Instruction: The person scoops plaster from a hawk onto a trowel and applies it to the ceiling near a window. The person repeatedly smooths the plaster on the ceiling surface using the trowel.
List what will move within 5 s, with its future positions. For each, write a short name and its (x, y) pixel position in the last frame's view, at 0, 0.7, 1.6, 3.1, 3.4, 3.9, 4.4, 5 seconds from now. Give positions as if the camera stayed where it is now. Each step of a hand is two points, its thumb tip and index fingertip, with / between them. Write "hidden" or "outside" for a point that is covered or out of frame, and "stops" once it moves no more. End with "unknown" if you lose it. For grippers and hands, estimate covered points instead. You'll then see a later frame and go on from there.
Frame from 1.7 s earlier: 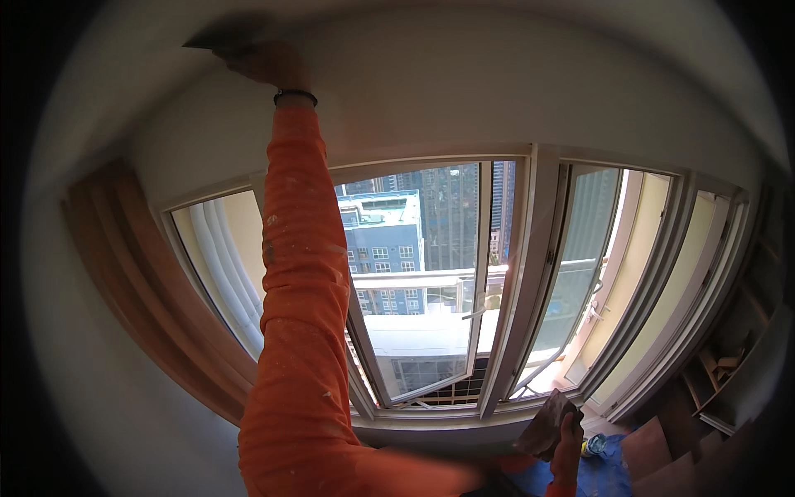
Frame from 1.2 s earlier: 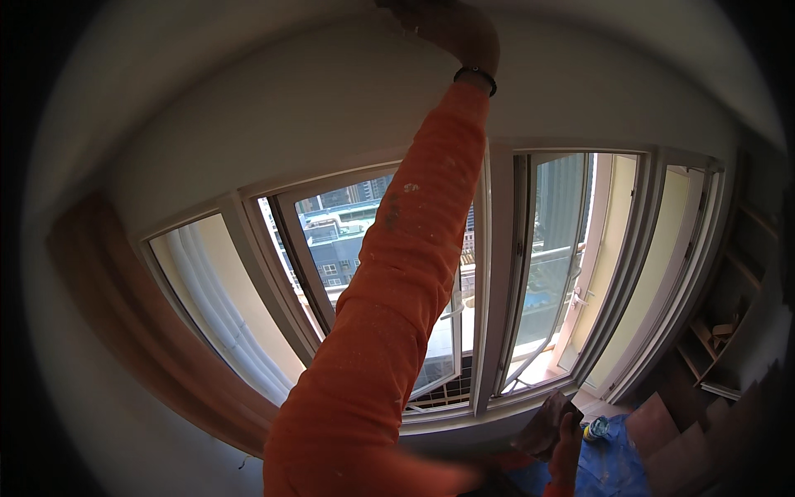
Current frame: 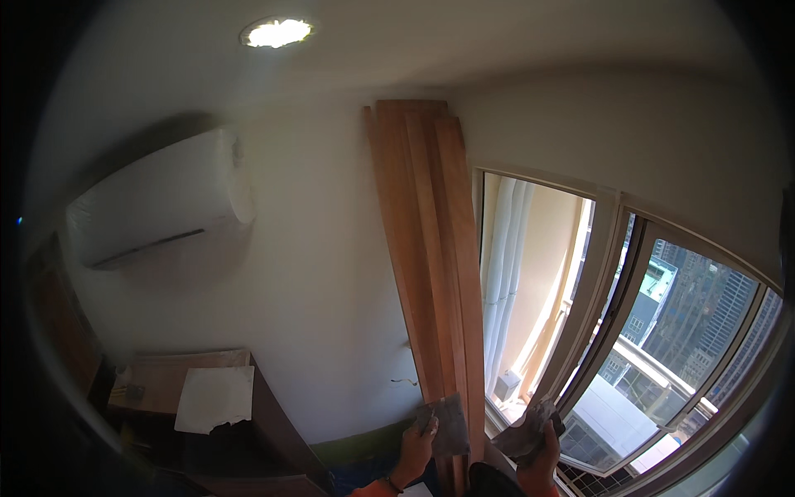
dark metal scraper blade: (445, 425) (356, 386) (318, 474) (201, 403) (192, 412) stops
plaster-smeared metal scraper blade: (527, 432) (365, 366) (379, 416) (300, 404) (261, 388) (212, 386) stops
white plaster board (hawk): (215, 398) (215, 398) (215, 398) (215, 398) (215, 398) (221, 405) (207, 398) (177, 395)
left hand: (432, 421)/(437, 423) (347, 390)/(352, 385) (318, 480)/(311, 478) (194, 405)/(197, 409) (176, 414)/(171, 417) outside outside outside
right hand: (553, 421)/(538, 408) (400, 389)/(395, 389) (384, 403)/(368, 406) (347, 407)/(346, 408) (286, 389)/(287, 388) (263, 391)/(265, 397) (229, 373)/(223, 376) (218, 377)/(212, 376)

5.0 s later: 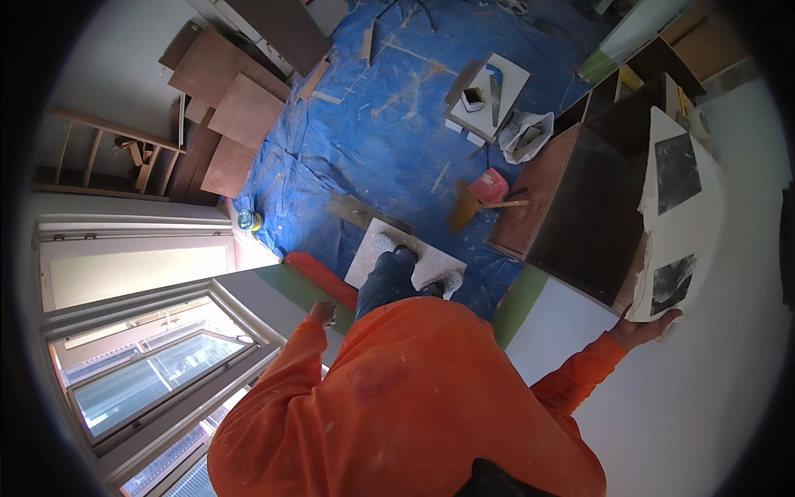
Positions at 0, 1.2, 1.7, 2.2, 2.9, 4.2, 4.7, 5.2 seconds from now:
white plaster board (hawk): (679, 224) (293, 48) (375, 104) (474, 101) (446, 43) outside outside outside
left hand: (333, 317)/(332, 314) (293, 330)/(293, 331) (318, 226)/(318, 224) (367, 216)/(363, 218) (335, 111)/(334, 110) outside outside outside
right hand: (668, 304)/(672, 287) (358, 20)/(328, 27) (425, 89)/(402, 89) (522, 120)/(507, 110) (482, 71)/(474, 65) (536, 12)/(537, 12) (587, 8)/(585, 8) (619, 8)/(616, 7)

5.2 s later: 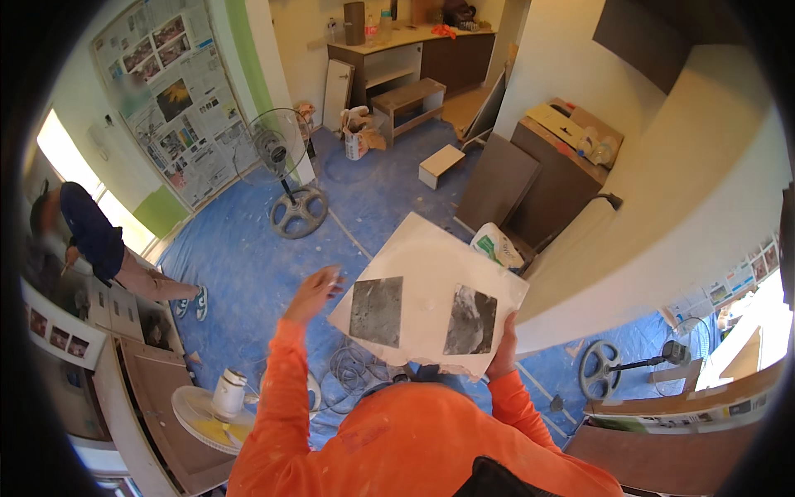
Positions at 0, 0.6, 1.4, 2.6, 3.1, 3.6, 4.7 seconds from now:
white plaster board (hawk): (429, 296) (415, 138) (389, 84) (406, 85) (408, 86) (408, 86) hidden
plastic Coca-Cola bottle: (370, 31) (370, 31) (370, 31) (370, 31) (370, 31) (370, 31) (340, 90)
yellow utility knife: hidden hidden (375, 42) (375, 42) (375, 42) (375, 42) (388, 144)
left hand: (331, 273)/(338, 270) (364, 155)/(370, 162) (361, 106)/(364, 112) (392, 111)/(392, 117) (404, 106)/(394, 118) (399, 95)/(398, 103) (384, 162)/(387, 168)
right hand: (515, 309)/(487, 297) (467, 144)/(448, 148) (458, 204)/(460, 207) (450, 95)/(455, 103) (454, 119)/(456, 128) (429, 64)/(427, 66) (348, 93)/(332, 88)

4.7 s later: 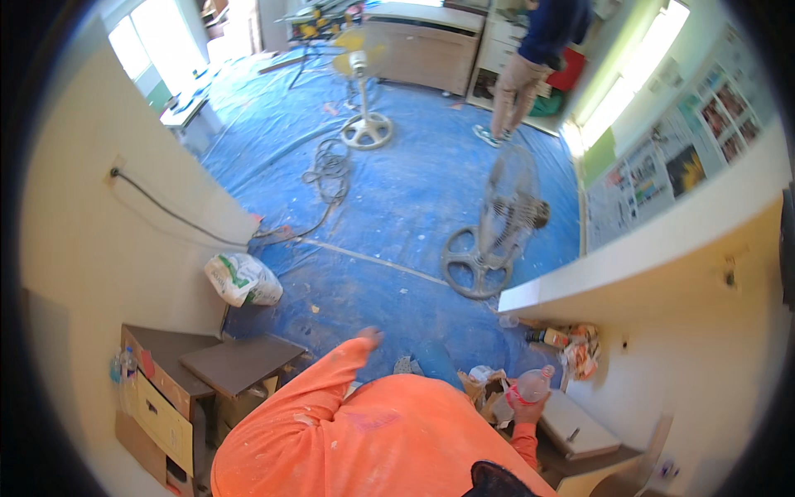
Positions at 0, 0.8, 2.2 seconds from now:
plastic Coca-Cola bottle: (529, 389) (394, 162) (268, 76)
yellow utility knife: (376, 338) (309, 352) (218, 193)
left hand: (385, 333)/(380, 334) (289, 328)/(294, 331) (213, 185)/(217, 185)
right hand: (511, 394)/(546, 386) (386, 176)/(396, 151) (265, 81)/(272, 73)

